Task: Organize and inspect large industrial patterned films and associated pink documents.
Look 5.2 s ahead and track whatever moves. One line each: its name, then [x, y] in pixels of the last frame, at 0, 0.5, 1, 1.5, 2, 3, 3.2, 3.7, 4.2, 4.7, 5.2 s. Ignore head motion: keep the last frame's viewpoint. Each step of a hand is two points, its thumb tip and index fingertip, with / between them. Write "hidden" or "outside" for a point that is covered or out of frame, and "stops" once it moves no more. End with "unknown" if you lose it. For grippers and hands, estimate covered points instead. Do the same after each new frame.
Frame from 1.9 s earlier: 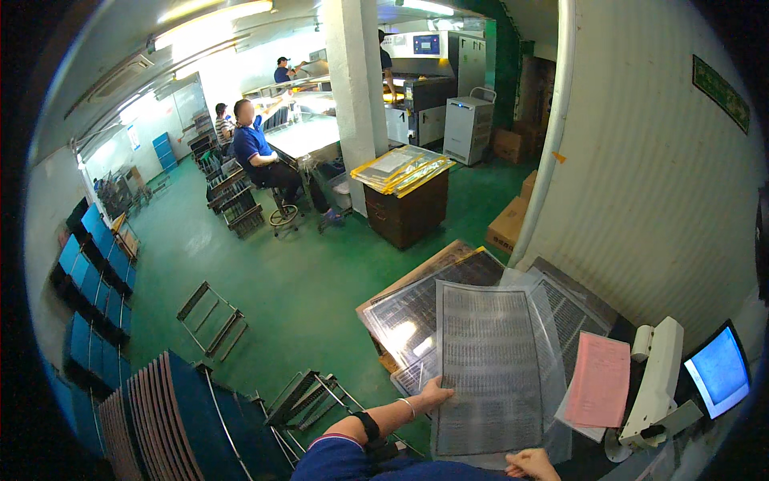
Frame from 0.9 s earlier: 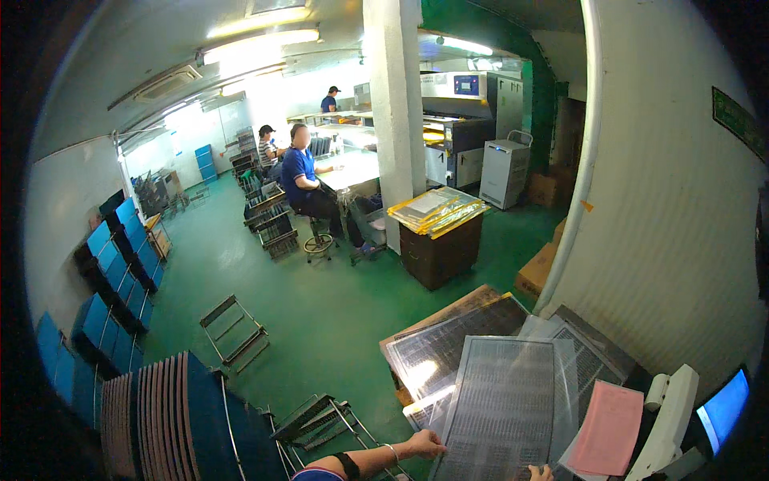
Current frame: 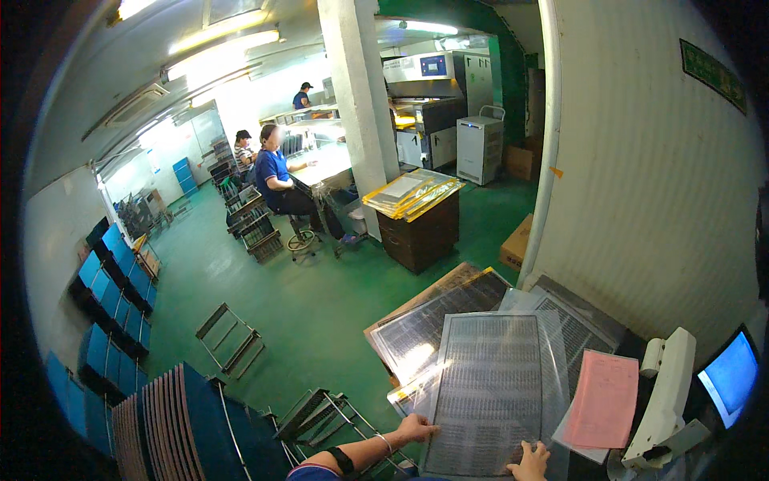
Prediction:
gray finely patterned film in clear sleeve: [487, 391] [499, 393] [468, 385] [464, 385] [457, 388] [461, 392] [459, 393] [471, 392] [493, 340] stops
stack of pink documents: [602, 399] [602, 399] [598, 406] [595, 406] [593, 409] [618, 350] [610, 348] [573, 363] stops
left hand: [440, 429]/[428, 433] [442, 419]/[439, 415] [410, 403]/[412, 396] [408, 411]/[410, 402] [404, 410]/[405, 401] [400, 411]/[403, 402] [404, 411]/[407, 402] [445, 380]/[441, 373] [519, 371]/[514, 346] [516, 393]/[529, 382] [513, 391]/[532, 376]
right hand: [511, 467]/[525, 442] [523, 453]/[539, 435] [598, 412]/[625, 405] [599, 410]/[634, 402] [609, 412]/[626, 409] [657, 383]/[659, 372] [656, 383]/[654, 377] [620, 382]/[617, 378] [607, 394]/[605, 387] stops

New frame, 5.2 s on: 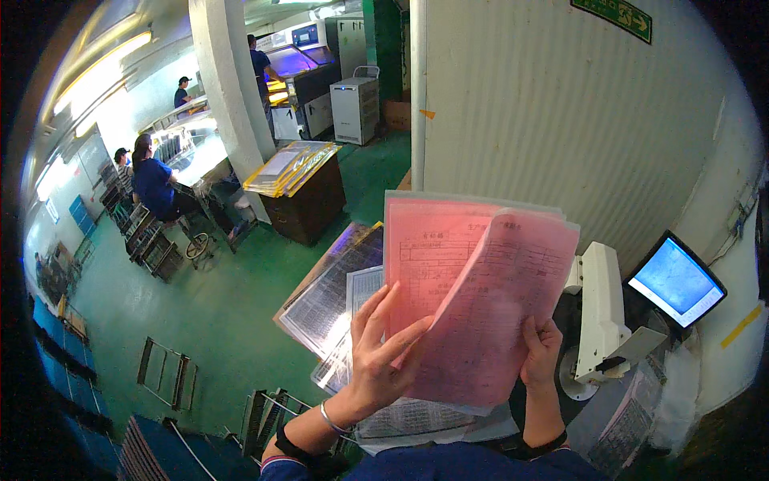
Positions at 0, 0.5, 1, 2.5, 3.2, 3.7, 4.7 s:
gray finely patterned film in clear sleeve: [367, 289] [367, 289] [367, 289] [372, 340] [317, 278] [359, 302] [339, 299]
stack of pink documents: [477, 298] [475, 297] [477, 298] [524, 314] stops
dark striped film in clear sleeve: [465, 294] [465, 294] [465, 294] [465, 294] [465, 294] [465, 294] [445, 306]
left hand: [416, 342]/[429, 322] [423, 346]/[430, 327] [431, 359]/[443, 340] [354, 413]/[349, 412] [280, 317]/[277, 315] [316, 356]/[317, 354] [362, 348]/[351, 341]
right hand: [529, 321]/[525, 310] [529, 320]/[523, 311] [527, 321]/[522, 315] [444, 397]/[442, 382] [488, 429]/[490, 420] [482, 442]/[484, 431] unknown

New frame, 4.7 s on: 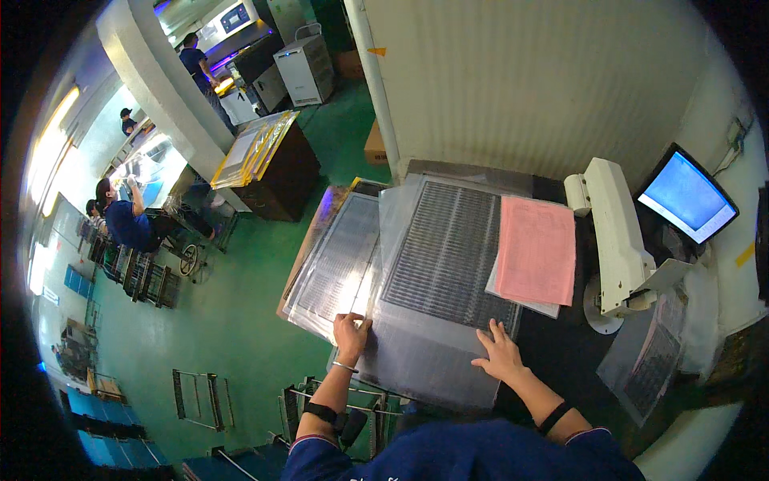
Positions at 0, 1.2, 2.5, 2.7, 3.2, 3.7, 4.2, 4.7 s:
dark striped film in clear sleeve: [447, 255] [439, 260] [428, 239] [418, 231] [412, 239] [412, 238] [411, 238] [408, 243]
left hand: [371, 322]/[359, 318] [392, 321]/[373, 296] [290, 308]/[297, 296] [285, 306]/[290, 293] [281, 312]/[285, 292] [280, 314]/[286, 295] stops

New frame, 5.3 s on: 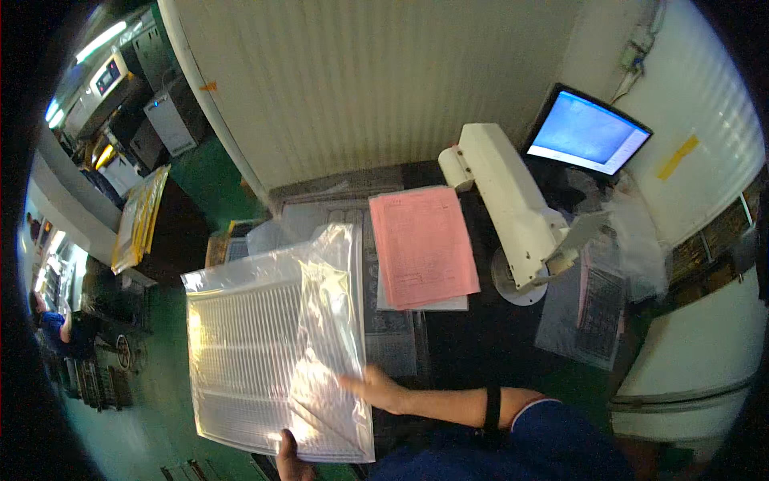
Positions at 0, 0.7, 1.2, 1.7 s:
stack of pink documents: [423, 247] [414, 232] [417, 240] [425, 238]
dark striped film in clear sleeve: [276, 361] [266, 402] stops
left hand: [280, 439]/[293, 428] [266, 455]/[265, 458] [263, 462]/[265, 468] [265, 455]/[267, 462]
right hand: [340, 381]/[337, 366] [435, 306]/[442, 282] [466, 273]/[482, 259] [487, 259]/[496, 252]

